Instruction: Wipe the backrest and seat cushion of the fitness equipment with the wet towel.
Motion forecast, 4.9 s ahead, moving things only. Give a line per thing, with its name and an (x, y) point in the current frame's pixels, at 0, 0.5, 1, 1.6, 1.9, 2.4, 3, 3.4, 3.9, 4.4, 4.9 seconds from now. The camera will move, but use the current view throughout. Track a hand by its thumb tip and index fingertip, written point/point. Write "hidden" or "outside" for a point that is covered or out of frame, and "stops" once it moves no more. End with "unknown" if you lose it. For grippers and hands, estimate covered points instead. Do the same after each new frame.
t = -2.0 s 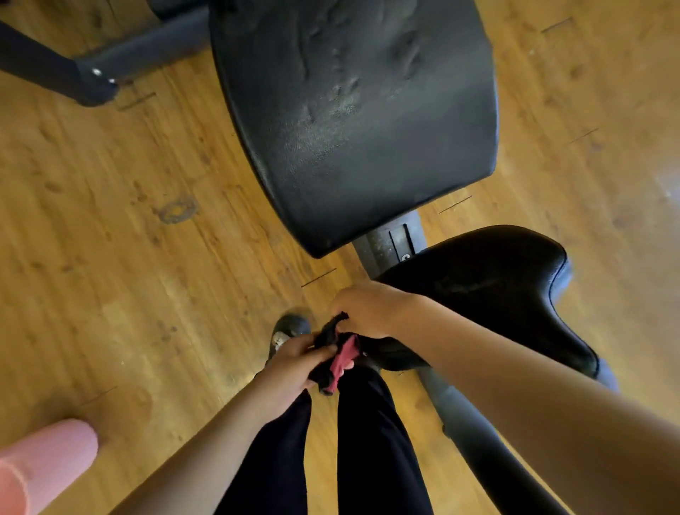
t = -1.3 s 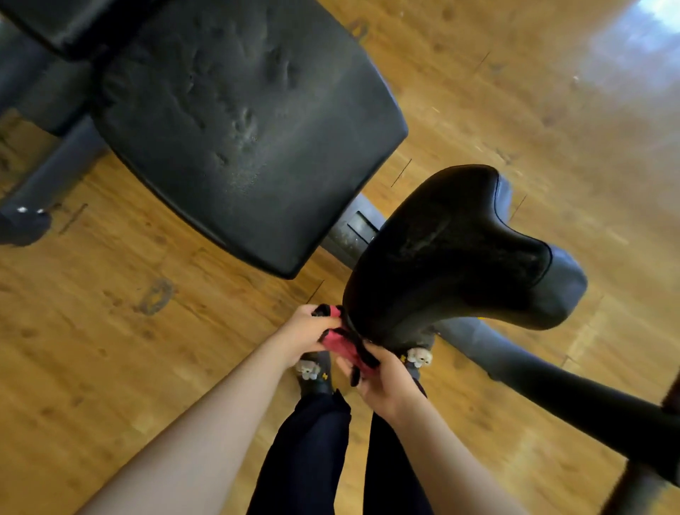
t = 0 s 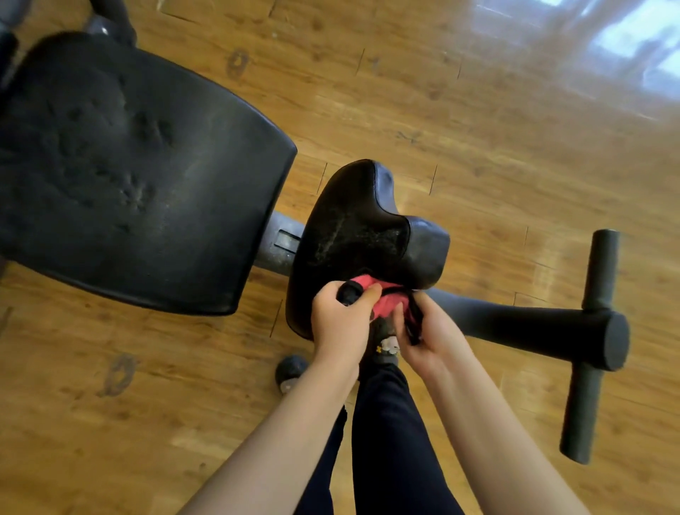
pink and dark gray towel: (382, 301) (411, 295) (352, 216) (399, 209) (382, 213) (376, 215) (377, 208) (366, 200) (360, 190) (354, 174) (332, 181)
left hand: (375, 286)/(370, 289) (409, 281)/(401, 280) (357, 201)/(346, 179) (410, 185)/(403, 203) (386, 195)/(375, 205) (385, 203)/(374, 205) (395, 201)/(377, 208) (380, 197)/(368, 198) (368, 186)/(358, 187) (362, 171)/(351, 175) (341, 176)/(332, 184)
right hand: (399, 287)/(393, 285) (436, 285)/(430, 282) (422, 195)/(401, 210) (430, 197)/(413, 221) (427, 204)/(412, 224) (428, 202)/(411, 221) stops

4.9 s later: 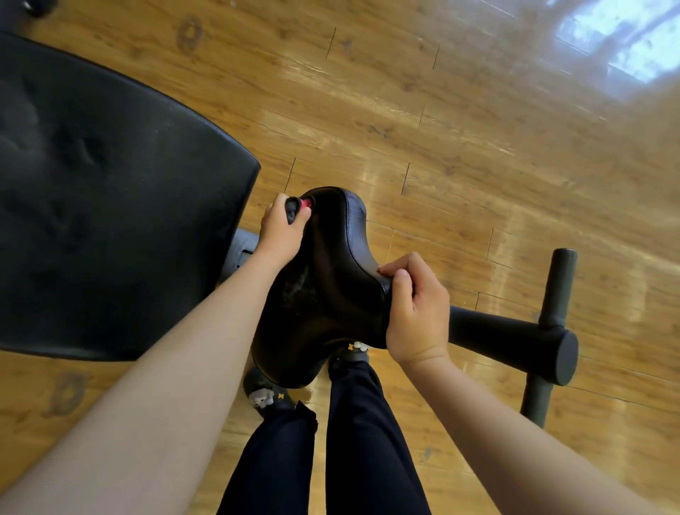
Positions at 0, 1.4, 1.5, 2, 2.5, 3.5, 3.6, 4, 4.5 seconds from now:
pink and dark gray towel: (299, 209) (269, 231) (268, 231) (279, 239) (299, 242) (334, 260) (317, 248) (325, 286) (322, 293)
left hand: (308, 206)/(299, 211) (277, 229)/(257, 220) (275, 228)/(256, 221) (288, 236)/(283, 237) (306, 239)/(302, 240) (346, 259)/(336, 260) (328, 247)/(319, 250) (331, 282)/(322, 284) (332, 291)/(322, 293)

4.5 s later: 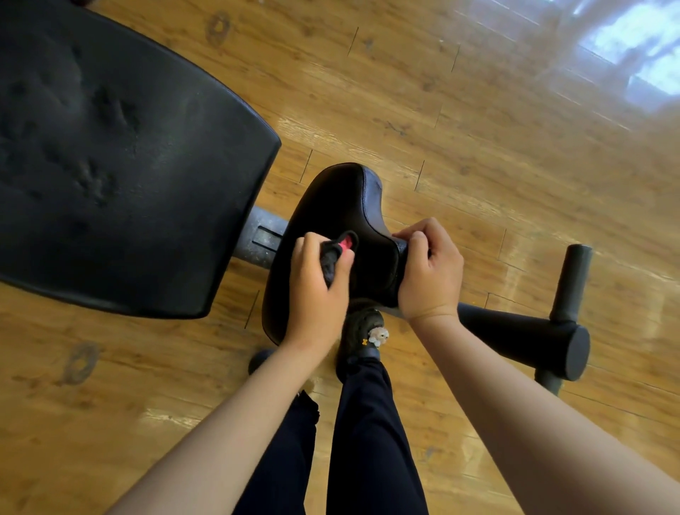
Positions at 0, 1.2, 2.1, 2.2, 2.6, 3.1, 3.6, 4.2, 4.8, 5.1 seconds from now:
pink and dark gray towel: (338, 253) (283, 298) (267, 279) (273, 274) (293, 253) (300, 240) (321, 223) (363, 243) (366, 255) (332, 263)
left hand: (348, 250)/(337, 254) (292, 293)/(286, 299) (275, 275)/(275, 275) (281, 269)/(282, 271) (299, 249)/(297, 248) (307, 233)/(301, 228) (329, 217)/(325, 221) (373, 233)/(372, 239) (375, 208)/(377, 215) (325, 178)/(347, 173)
right hand: (416, 234)/(397, 243) (418, 234)/(398, 243) (418, 234)/(398, 243) (418, 234)/(398, 243) (417, 234)/(398, 243) (417, 233)/(397, 243) (417, 233)/(397, 242) (417, 235)/(399, 242) (404, 231)/(384, 239) (385, 206)/(348, 239)

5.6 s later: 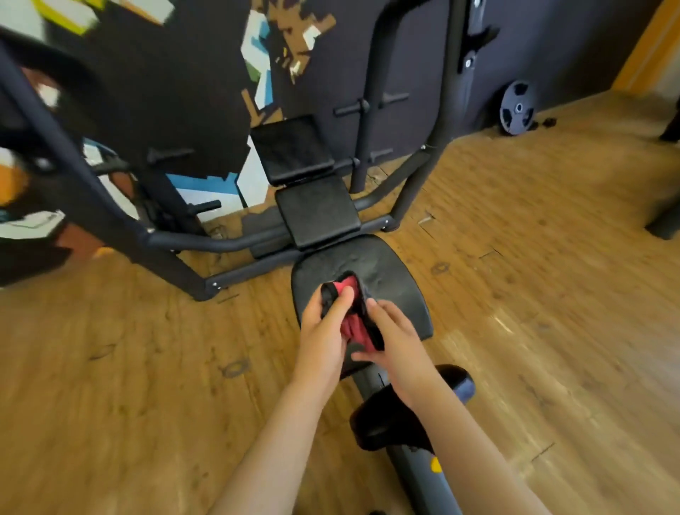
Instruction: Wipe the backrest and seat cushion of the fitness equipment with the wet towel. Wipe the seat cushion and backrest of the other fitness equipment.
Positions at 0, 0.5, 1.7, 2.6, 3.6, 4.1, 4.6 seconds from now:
pink and dark gray towel: (352, 313) (12, 413) hidden hidden hidden hidden hidden
left hand: (352, 290)/(355, 280) outside/(3, 353) unknown
right hand: (364, 303)/(355, 303) (9, 388)/(17, 375) unknown

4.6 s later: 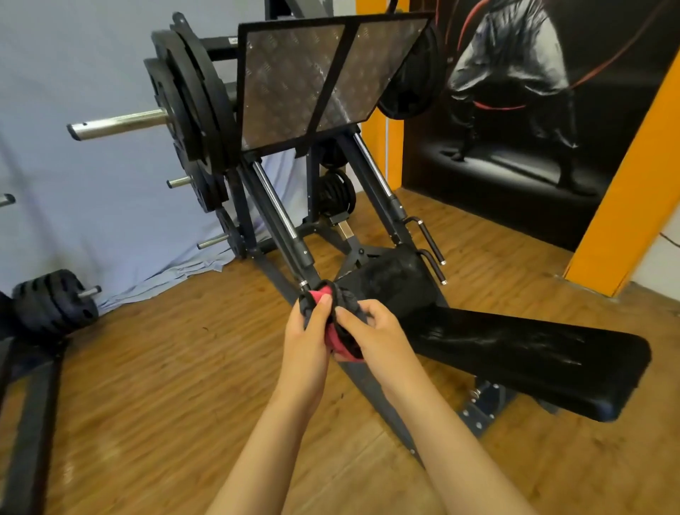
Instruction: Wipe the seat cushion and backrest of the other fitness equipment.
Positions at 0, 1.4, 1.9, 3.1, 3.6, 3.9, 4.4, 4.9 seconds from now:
pink and dark gray towel: (335, 321) (366, 189) (387, 207) (395, 253) (390, 309) (387, 331) (391, 343) (392, 345)
left hand: (327, 295)/(336, 288) (368, 176)/(375, 177) (389, 195)/(398, 198) (395, 242)/(401, 242) (390, 302)/(394, 301) (387, 324)/(390, 323) (392, 337)/(394, 338) (391, 345)/(393, 342)
right hand: (336, 307)/(337, 309) (368, 180)/(372, 188) (389, 197)/(392, 203) (397, 247)/(402, 246) (395, 307)/(397, 306) (390, 330)/(392, 329) (392, 343)/(393, 341) (394, 344)/(396, 344)

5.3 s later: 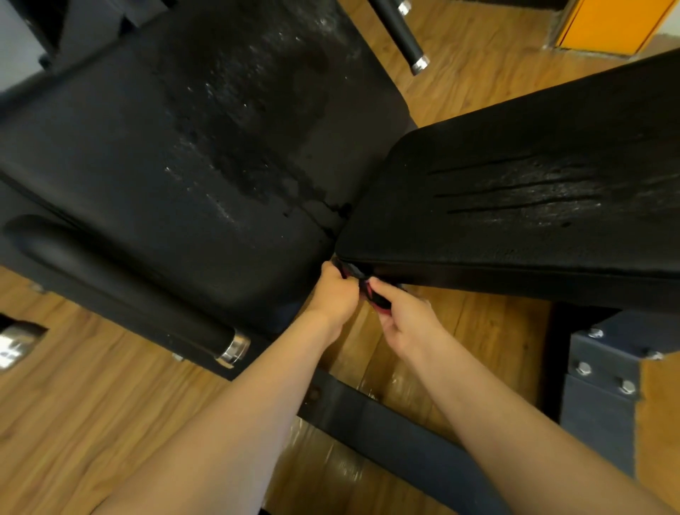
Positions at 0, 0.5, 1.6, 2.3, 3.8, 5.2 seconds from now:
pink and dark gray towel: (361, 284) (362, 285) (399, 277) (429, 296) (477, 291) (555, 310)
left hand: (360, 279)/(350, 264) (360, 278)/(365, 271) (391, 268)/(391, 261) (423, 287)/(425, 277) (442, 245)/(449, 290) (485, 227)/(482, 217)
right hand: (366, 282)/(370, 277) (369, 284)/(374, 284) (411, 282)/(412, 275) (439, 292)/(444, 288) (488, 291)/(491, 276) (544, 298)/(532, 284)

